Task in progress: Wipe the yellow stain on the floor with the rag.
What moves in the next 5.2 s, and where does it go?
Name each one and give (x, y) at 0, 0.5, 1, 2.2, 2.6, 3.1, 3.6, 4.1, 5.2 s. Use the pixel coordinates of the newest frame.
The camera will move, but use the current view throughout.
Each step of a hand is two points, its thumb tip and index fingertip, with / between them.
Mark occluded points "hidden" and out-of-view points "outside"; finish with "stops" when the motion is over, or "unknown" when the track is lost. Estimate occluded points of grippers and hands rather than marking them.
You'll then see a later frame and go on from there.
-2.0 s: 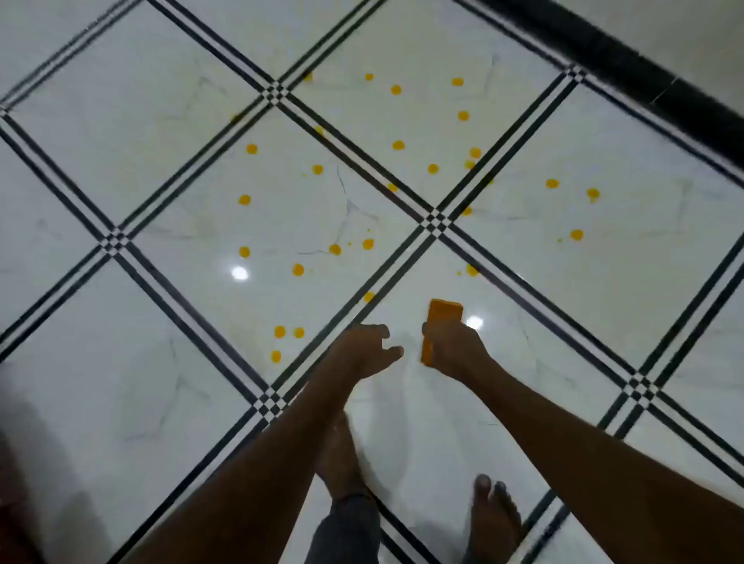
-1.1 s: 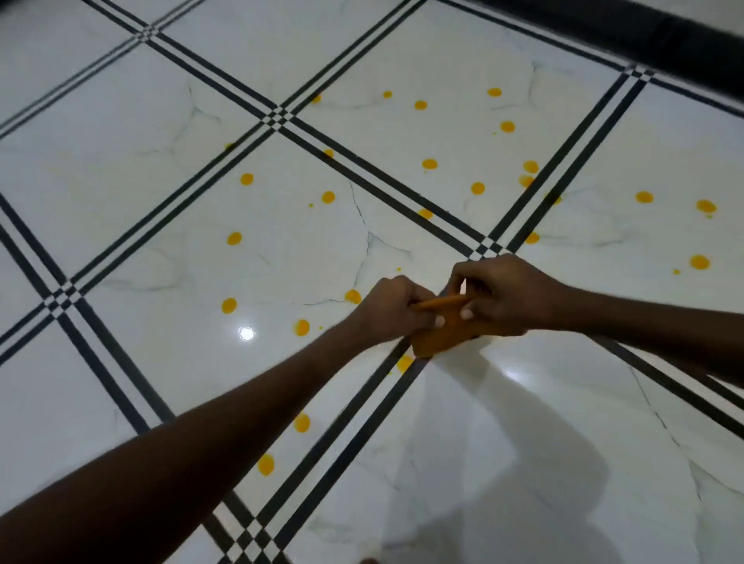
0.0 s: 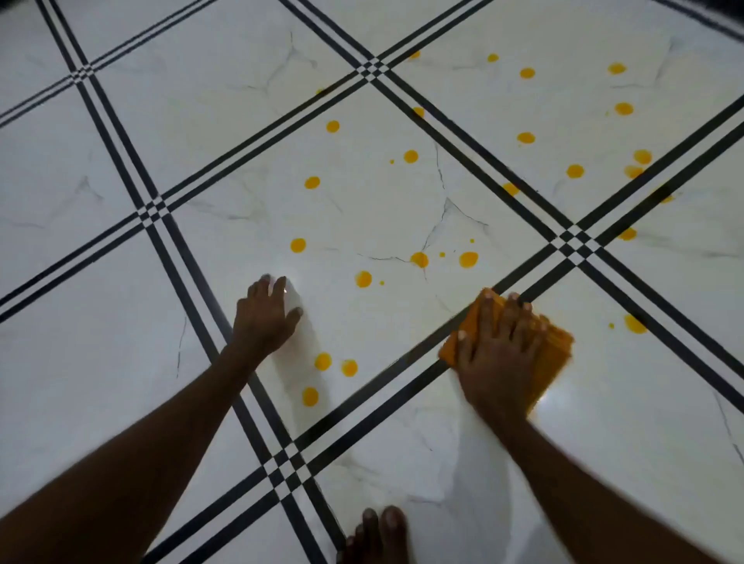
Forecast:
orange rag: (507, 350) (436, 355) (383, 336) (307, 327) (325, 310) (358, 255) (410, 255) (457, 235) (548, 236)
left hand: (298, 313)/(279, 281) (304, 326)/(280, 276) (270, 327)/(240, 282) (255, 342)/(232, 293) (262, 308)/(233, 269) (265, 309)/(234, 269) (325, 297)/(314, 245) (369, 287)/(346, 231) (423, 276)/(412, 236)
right hand: (466, 332)/(497, 296) (393, 344)/(419, 303) (350, 341)/(354, 300) (276, 348)/(271, 303) (294, 331)/(288, 287) (328, 265)/(334, 226) (379, 269)/(379, 228) (420, 246)/(424, 207) (513, 234)/(532, 198)

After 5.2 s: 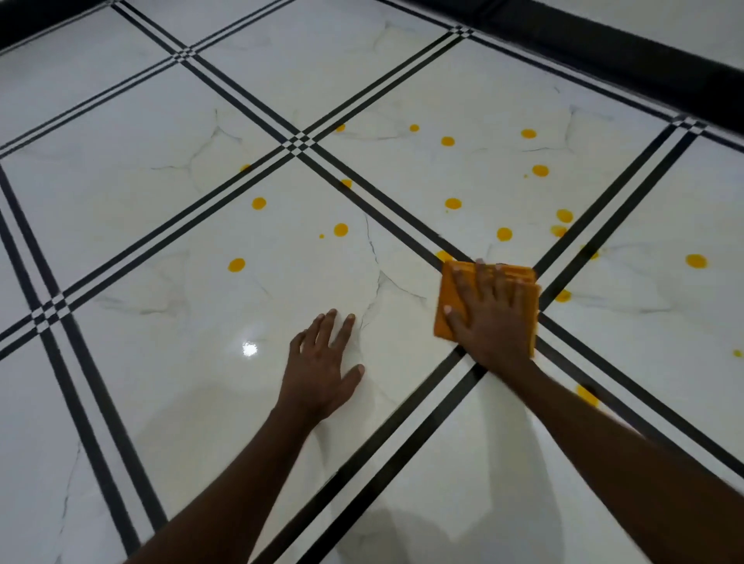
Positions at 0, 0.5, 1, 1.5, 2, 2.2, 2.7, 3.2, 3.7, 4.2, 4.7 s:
orange rag: (487, 306) (557, 372) (508, 349) (491, 343) (529, 324) (502, 341) (498, 334) (515, 328) (514, 299) (524, 268) (592, 312)
left hand: (360, 364)/(346, 317) (422, 347)/(400, 301) (418, 347)/(402, 296) (417, 350)/(404, 297) (415, 349)/(403, 297) (415, 350)/(402, 298) (428, 350)/(421, 303) (450, 361)/(433, 301) (409, 338)/(375, 274) (406, 340)/(376, 269) (491, 355)/(469, 288)
right hand: (451, 307)/(465, 267) (511, 356)/(545, 318) (462, 344)/(484, 300) (512, 312)/(510, 312) (491, 336)/(498, 343) (469, 331)/(481, 310) (468, 325)/(482, 286) (488, 316)/(507, 282) (483, 293)/(497, 258) (492, 259)/(510, 230) (560, 300)/(582, 272)

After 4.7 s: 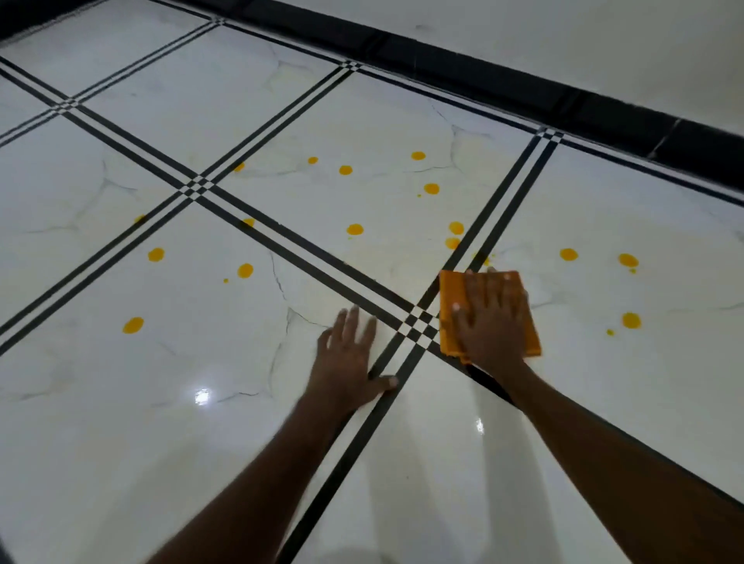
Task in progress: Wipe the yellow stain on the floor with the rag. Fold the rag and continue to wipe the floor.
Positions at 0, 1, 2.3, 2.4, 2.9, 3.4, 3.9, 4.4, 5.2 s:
orange rag: (488, 315) (529, 354) (660, 296) (651, 279) (598, 258) (536, 243) (504, 235) (515, 258) (443, 266)
left hand: (399, 375)/(372, 312) (472, 352)/(457, 295) (520, 359)/(495, 280) (517, 361)/(494, 281) (482, 312)/(455, 254) (453, 323)/(419, 254) (426, 317)/(388, 251) (413, 324)/(390, 253) (368, 269)/(355, 274)
right hand: (459, 308)/(476, 279) (505, 346)/(525, 309) (641, 275)/(678, 273) (627, 258)/(657, 253) (568, 242)/(593, 227) (507, 231)/(528, 215) (475, 226)/(494, 205) (483, 247)/(505, 229) (446, 232)/(445, 217)

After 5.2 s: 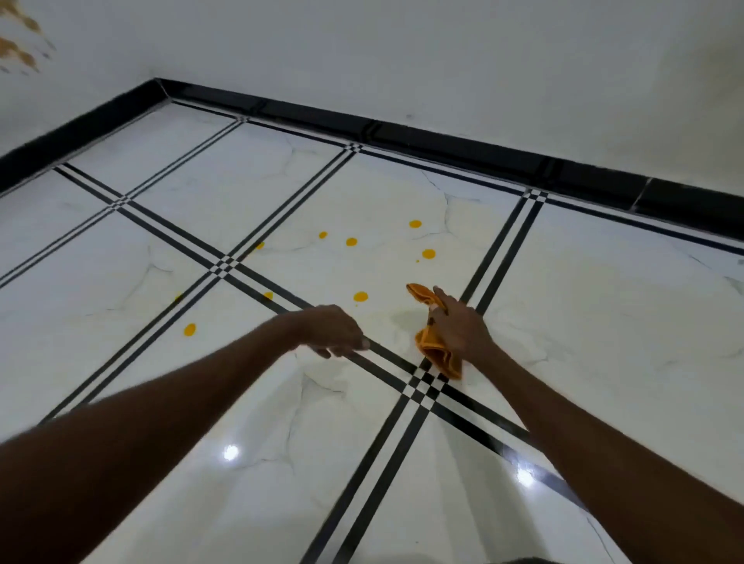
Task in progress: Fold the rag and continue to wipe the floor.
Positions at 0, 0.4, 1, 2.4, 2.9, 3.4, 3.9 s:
orange rag: (437, 331) (408, 261) (410, 239) (422, 241) (396, 235) (395, 231) (372, 236)
left hand: (365, 344)/(356, 347) (393, 208)/(384, 219) (412, 182)/(410, 179) (418, 163)/(404, 178) (377, 172)/(351, 168) (339, 209)/(344, 199) (305, 232)/(310, 218)
right hand: (436, 302)/(436, 286) (390, 226)/(387, 214) (444, 176)/(428, 201) (533, 191)/(483, 240) (437, 203)/(448, 202) (415, 200)/(430, 156) (395, 191)/(398, 180)

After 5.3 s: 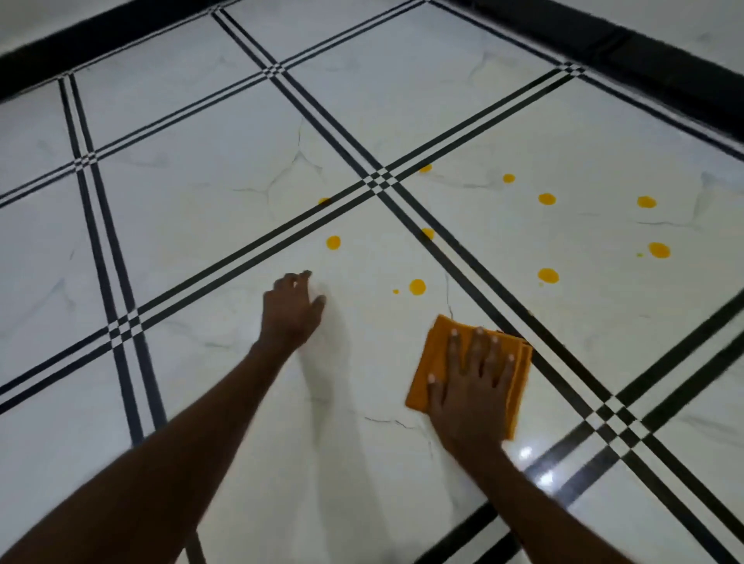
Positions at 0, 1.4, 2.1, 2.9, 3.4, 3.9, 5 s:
orange rag: (470, 377) (324, 265) (326, 289) (361, 213) (366, 238) (402, 276) (462, 263)
left hand: (319, 298)/(303, 281) (242, 320)/(225, 286) (272, 283)/(241, 252) (271, 283)/(242, 249) (270, 284)/(241, 249) (295, 268)/(264, 244) (362, 270)/(336, 222)
right hand: (435, 375)/(462, 335) (303, 274)/(310, 242) (299, 304)/(303, 263) (333, 212)/(355, 185) (340, 243)/(357, 211) (376, 277)/(395, 242) (435, 277)/(432, 242)

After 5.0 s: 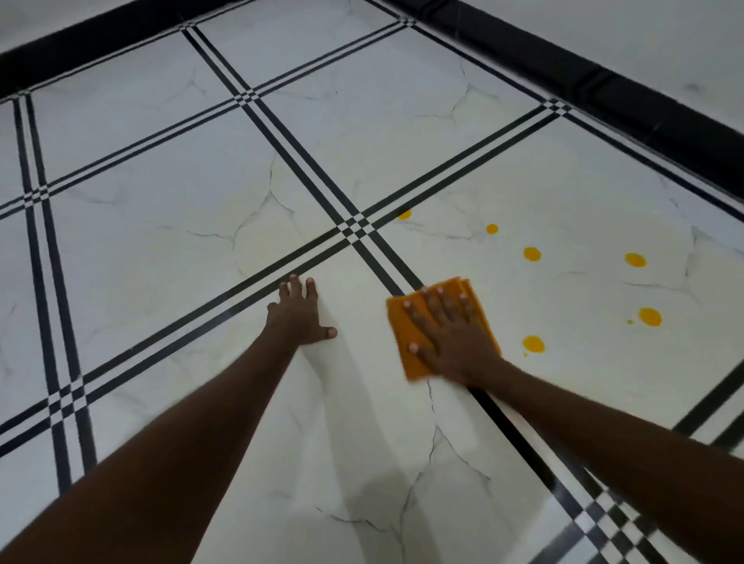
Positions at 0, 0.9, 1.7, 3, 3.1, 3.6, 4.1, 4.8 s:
orange rag: (443, 329) (430, 356) (421, 335) (561, 368) (529, 382) (546, 355) (541, 338) (670, 314)
left hand: (335, 331)/(308, 276) (334, 331)/(309, 291) (335, 332)/(309, 291) (448, 353)/(430, 294) (448, 353)/(430, 292) (476, 357)/(467, 286) (466, 357)/(466, 279) (510, 334)/(484, 256)
right hand: (414, 345)/(411, 303) (443, 318)/(441, 301) (388, 371)/(388, 364) (540, 352)/(561, 315) (503, 372)/(517, 328) (522, 347)/(529, 305) (517, 328)/(528, 290) (646, 297)/(677, 273)

